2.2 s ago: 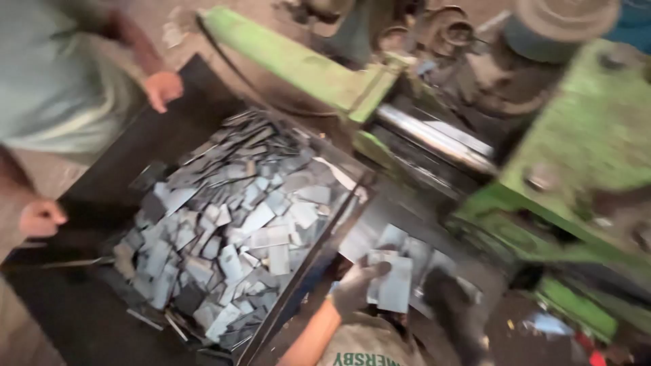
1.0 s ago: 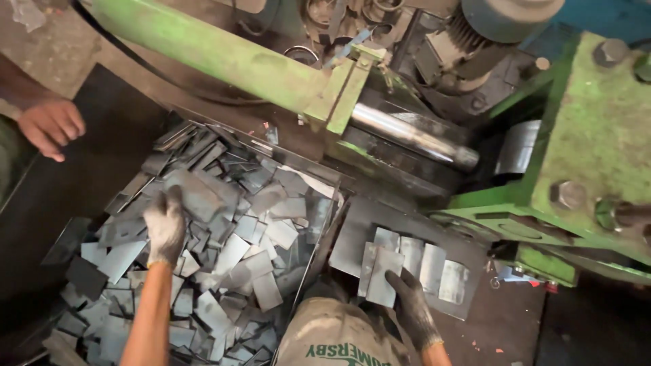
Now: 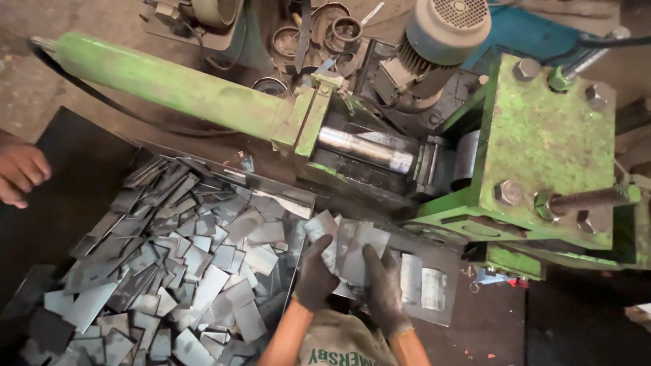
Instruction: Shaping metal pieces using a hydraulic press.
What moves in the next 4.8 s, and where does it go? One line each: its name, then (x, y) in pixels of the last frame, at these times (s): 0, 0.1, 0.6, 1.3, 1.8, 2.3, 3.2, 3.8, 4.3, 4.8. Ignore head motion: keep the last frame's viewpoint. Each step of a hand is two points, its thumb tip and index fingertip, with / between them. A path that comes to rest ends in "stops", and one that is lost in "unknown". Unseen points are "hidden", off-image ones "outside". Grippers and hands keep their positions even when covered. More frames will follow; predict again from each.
handful of flat steel plates: (361, 254) (349, 246) (317, 249) (356, 194) (367, 149) (323, 239) (370, 132) (348, 213) (402, 142) hidden
stamped steel plate: hidden hidden hidden hidden hidden (449, 139) (449, 139) (406, 191) hidden hidden
left hand: (330, 238)/(348, 229) (325, 230)/(346, 226) (313, 227)/(338, 237) (352, 179)/(354, 170) (371, 144)/(374, 151) (323, 226)/(337, 234) (378, 134)/(367, 135) (343, 203)/(348, 200) (414, 143)/(413, 134) (360, 244)/(347, 225)
right hand: (360, 261)/(366, 238) (359, 242)/(371, 226) (417, 162)/(430, 146) (382, 261)/(392, 247) (396, 179)/(414, 170) (378, 154)/(401, 134) (398, 242)/(406, 228) (411, 222)/(415, 198) (406, 242)/(418, 230) (401, 176)/(409, 157)

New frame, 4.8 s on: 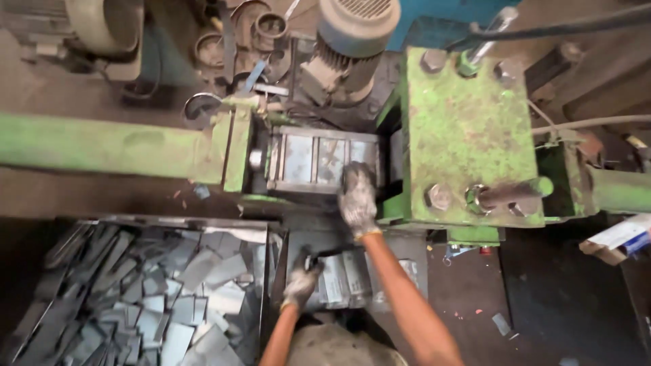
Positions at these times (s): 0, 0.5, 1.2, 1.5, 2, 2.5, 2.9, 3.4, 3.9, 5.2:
fanned bunch of steel plates: hidden hidden hidden hidden hidden (315, 342) (332, 313) (331, 310) (328, 306) (426, 327)
left hand: (322, 265)/(306, 247) (341, 281)/(324, 251) (341, 312)/(319, 272) (335, 309)/(319, 272) (300, 308)/(302, 306) (294, 328)/(315, 316) (308, 291)/(311, 274) (201, 258)/(193, 243) (214, 272)/(218, 266) (421, 354)/(422, 328)
right hand: (344, 191)/(347, 170) (351, 268)/(349, 252) (349, 255)/(356, 235) (325, 274)/(327, 256) (455, 249)/(454, 245) (457, 241)/(454, 238) (328, 314)/(325, 300) (330, 312)/(331, 299) (330, 306)/(329, 296) (438, 320)/(422, 303)

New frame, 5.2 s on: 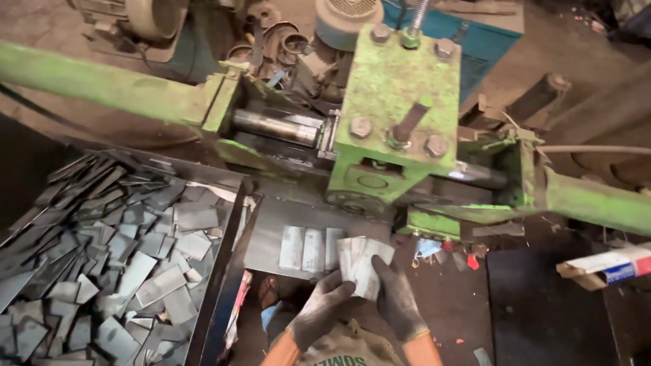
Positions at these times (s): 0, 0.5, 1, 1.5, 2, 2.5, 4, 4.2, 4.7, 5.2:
fanned bunch of steel plates: (363, 266) (319, 275) (275, 286) (290, 265) (325, 245) (262, 280) (262, 256) (277, 243) (283, 245) hidden
stamped steel plate: hidden hidden (442, 187) (362, 254) (368, 252) (368, 252) (368, 252) (368, 252) (368, 252) hidden
left hand: (351, 283)/(361, 270) (317, 285)/(319, 271) (270, 290)/(273, 280) (286, 267)/(289, 268) (323, 245)/(319, 244) (256, 286)/(256, 287) (265, 257)/(266, 253) (277, 238)/(280, 237) (277, 239)/(285, 241) (296, 237)/(283, 232)
right hand: (373, 259)/(365, 249) (422, 187)/(427, 176) (446, 197)/(449, 184) (340, 250)/(350, 242) (453, 189)/(464, 183) (453, 176)/(461, 164) (426, 166)/(436, 154) (443, 154)/(454, 144) (326, 251)/(328, 251) (359, 268)/(363, 257)

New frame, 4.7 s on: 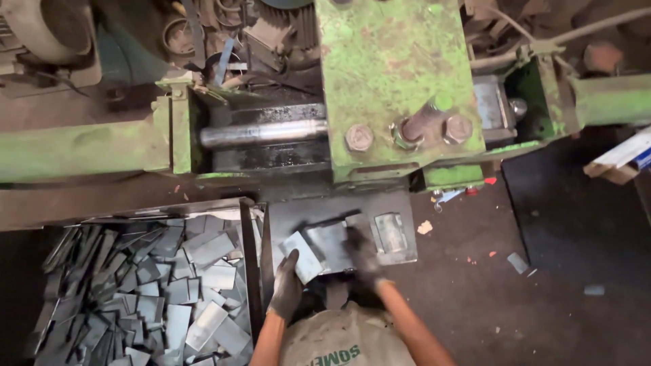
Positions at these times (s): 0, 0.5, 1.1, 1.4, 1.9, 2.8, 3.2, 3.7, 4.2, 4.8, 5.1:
thick stack of steel plates: hidden hidden (313, 249) (313, 249) (313, 249) (285, 297) (292, 338) (305, 306) (298, 312) (273, 334) (269, 333)
thin stack of steel plates: hidden hidden hidden hidden hidden hidden hidden hidden outside (225, 290) (238, 263)
left hand: (294, 253)/(302, 249) (313, 246)/(297, 239) (316, 258)/(285, 253) (320, 266)/(307, 260) (316, 271)/(312, 274) (285, 304)/(281, 300) (269, 331)/(294, 309) (282, 314)/(300, 303) (276, 320)/(290, 306) (247, 347)/(263, 317) (247, 341)/(261, 318)
right hand: (347, 243)/(348, 241) (386, 257)/(387, 241) (433, 143)/(431, 121) (416, 187)/(420, 163) (288, 241)/(298, 214) (254, 291)/(261, 267) (247, 341)/(250, 323) (270, 329)/(283, 274) (284, 328)/(284, 282) (262, 263)/(259, 232) (274, 254)/(257, 223)

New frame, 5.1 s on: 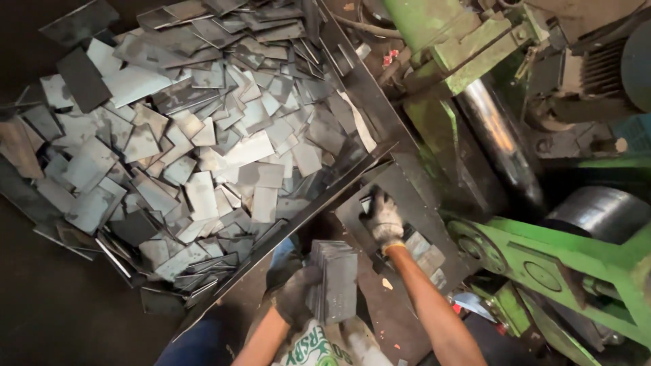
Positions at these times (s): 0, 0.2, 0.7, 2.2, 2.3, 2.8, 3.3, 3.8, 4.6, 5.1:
thick stack of steel plates: (334, 281) (345, 273) (363, 273) (336, 261) (328, 260) (318, 255) (358, 259) (362, 260) (355, 256) (327, 250)
thin stack of steel plates: hidden hidden hidden (397, 250) (394, 225) (374, 207) (391, 219) (391, 219) (391, 219) hidden
thin stack of steel plates: hidden hidden hidden hidden hidden hidden hidden hidden (387, 272) (401, 221)
left hand: (323, 270)/(345, 265) (330, 269)/(348, 262) (373, 277)/(383, 257) (329, 261)/(346, 256) (319, 259)/(332, 255) (320, 252)/(329, 244) (376, 258)/(376, 242) (382, 262)/(378, 241) (365, 258)/(361, 243) (337, 249)/(336, 236)
right hand: (361, 217)/(380, 185) (377, 219)/(392, 202) (373, 288)/(381, 259) (389, 253)/(400, 231) (379, 234)/(397, 213) (360, 224)/(374, 209) (371, 280)/(374, 242) (370, 275)/(376, 240) (374, 294)/(384, 280) (382, 223)/(402, 207)

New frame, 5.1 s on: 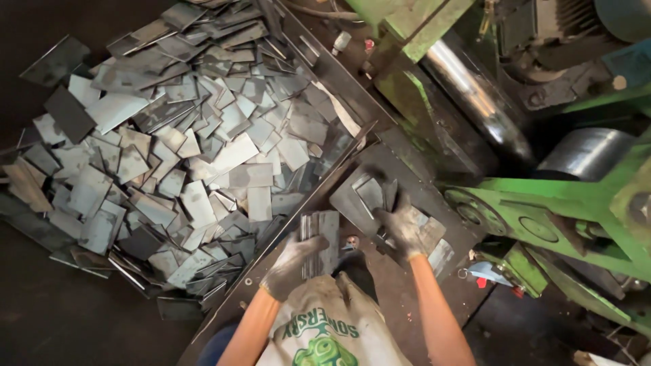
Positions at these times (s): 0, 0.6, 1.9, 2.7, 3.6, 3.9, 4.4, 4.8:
thick stack of steel plates: (319, 243) (322, 232) (335, 234) (320, 208) (338, 216) (367, 195) (369, 194) (377, 193)
thin stack of steel plates: (389, 201) (371, 194) (371, 194) hidden hidden hidden hidden hidden
thin stack of steel plates: hidden hidden (362, 233) (387, 209) (377, 201) hidden hidden hidden
left hand: (326, 241)/(326, 228) (329, 231)/(330, 218) (342, 225)/(356, 214) (333, 215)/(314, 190) (349, 212)/(336, 199) (375, 203)/(361, 182) (376, 196)/(365, 205) (375, 179)/(360, 187)
right hand: (372, 206)/(393, 186) (363, 217)/(375, 199) (361, 255)/(359, 233) (378, 230)/(390, 213) (338, 263)/(349, 218) (359, 228)/(378, 203) (378, 199)/(388, 173) (379, 187)/(378, 180)

